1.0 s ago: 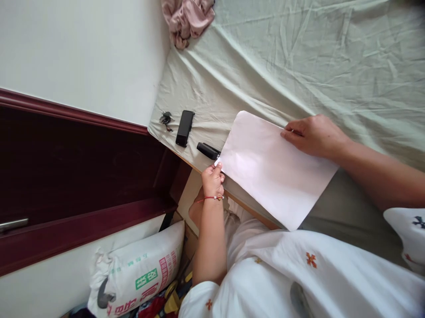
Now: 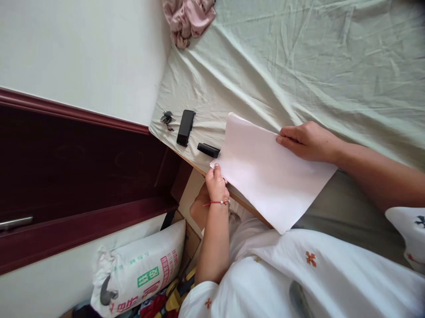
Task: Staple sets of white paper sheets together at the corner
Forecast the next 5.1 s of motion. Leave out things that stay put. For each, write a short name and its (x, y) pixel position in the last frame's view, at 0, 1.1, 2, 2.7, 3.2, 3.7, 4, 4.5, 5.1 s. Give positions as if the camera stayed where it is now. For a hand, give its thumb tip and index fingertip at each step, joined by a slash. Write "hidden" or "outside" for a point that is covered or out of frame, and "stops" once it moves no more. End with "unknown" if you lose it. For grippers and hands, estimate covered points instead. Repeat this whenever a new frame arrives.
stack of white paper sheets: (274, 171) (274, 180) (276, 180) (280, 172) (278, 169) (280, 170) stops
left hand: (217, 160)/(219, 170) (219, 165)/(208, 159) (218, 164)/(219, 162) (223, 161)/(216, 167) (222, 159)/(222, 165) (223, 159)/(225, 166) (227, 159)/(225, 171) (226, 158)/(224, 170) (228, 158)/(223, 166)
right hand: (278, 139)/(294, 144) (278, 145)/(283, 151) (278, 148)/(279, 151) (285, 140)/(286, 145) (286, 141)/(286, 144) (282, 136)/(287, 144) (280, 134)/(289, 143) (282, 136)/(284, 142) (282, 133)/(283, 136)

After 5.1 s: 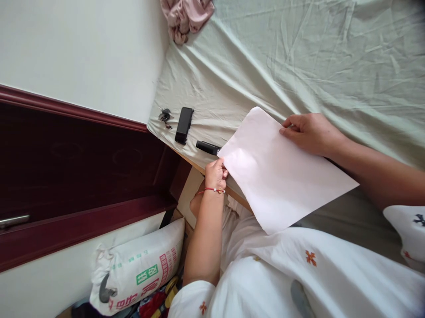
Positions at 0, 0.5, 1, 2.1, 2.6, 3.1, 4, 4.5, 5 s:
stack of white paper sheets: (281, 170) (279, 170) (281, 171) (276, 166) (276, 164) (270, 156) (267, 150) (267, 150) (269, 147)
left hand: (226, 156)/(222, 165) (225, 153)/(221, 160) (225, 151)/(222, 160) (226, 154)/(221, 161) (225, 155)/(221, 161) (222, 153)/(217, 162) (219, 151)/(216, 161) (221, 152)/(216, 162) (222, 151)/(217, 161)
right hand: (281, 131)/(282, 135) (282, 138)/(284, 141) (285, 138)/(287, 143) (279, 138)/(279, 137) (280, 137)/(278, 133) (278, 130)/(280, 131) (294, 137)/(289, 130) (293, 126)/(294, 120) (301, 134)/(301, 145)

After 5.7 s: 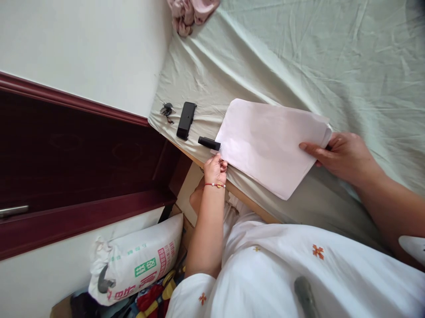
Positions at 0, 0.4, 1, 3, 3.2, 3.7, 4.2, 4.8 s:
stack of white paper sheets: (271, 146) (271, 146) (271, 143) (272, 140) (282, 134) (270, 128) (254, 147) (271, 165)
left hand: (222, 152)/(218, 156) (221, 152)/(219, 156) (221, 154)/(218, 157) (215, 149)/(215, 141) (216, 150)/(210, 139) (208, 174)/(229, 160) (238, 169)/(231, 160) (246, 176)/(235, 162)
right hand: (300, 146)/(312, 159) (303, 145)/(317, 160) (306, 147)/(313, 156) (310, 145)/(313, 153) (315, 140)/(315, 147) (312, 139)/(314, 134) (302, 148)/(306, 133) (295, 157)/(305, 157)

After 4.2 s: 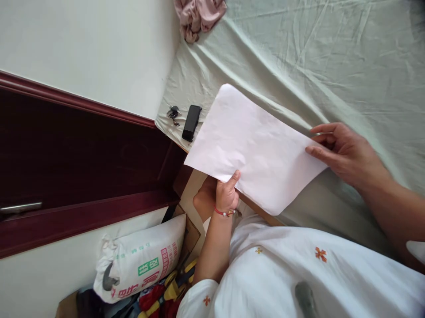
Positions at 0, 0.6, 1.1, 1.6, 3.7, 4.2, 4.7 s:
stack of white paper sheets: (258, 148) (274, 167) (275, 166) (276, 170) (278, 171) (278, 171) (283, 172)
left hand: (241, 170)/(235, 162) (249, 177)/(238, 164) (236, 171)/(237, 169) (240, 171)/(237, 164) (230, 172)/(233, 167) stops
right hand: (305, 150)/(309, 135) (298, 159)/(308, 159) (303, 152)/(305, 157) (301, 156)/(311, 158) (303, 156)/(306, 157) (304, 158)/(304, 157) (306, 156)/(306, 145)

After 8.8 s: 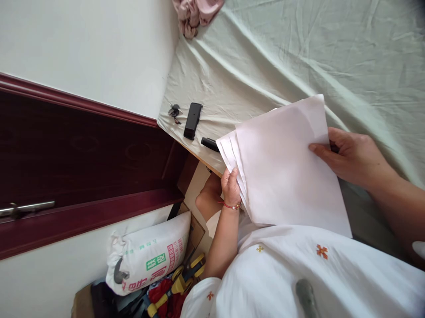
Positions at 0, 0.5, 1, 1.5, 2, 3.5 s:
stack of white paper sheets: (286, 168) (284, 170) (281, 170) (281, 171) (282, 171) (277, 142)
left hand: (235, 168)/(238, 159) (239, 168)/(241, 162) (236, 168)/(241, 162) (243, 169)/(243, 166) (244, 169)/(245, 165) (236, 169)/(233, 165)

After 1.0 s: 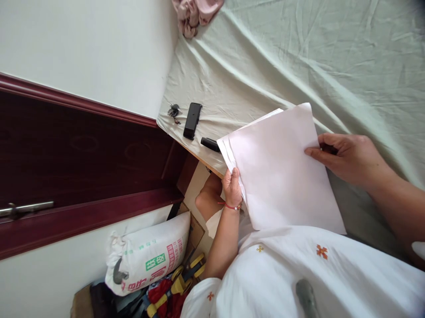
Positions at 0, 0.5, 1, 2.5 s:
stack of white paper sheets: (280, 170) (281, 171) (281, 171) (277, 142)
right hand: (306, 151)/(311, 154) (305, 153)/(314, 155) (304, 153)/(313, 157) (303, 168)/(295, 150)

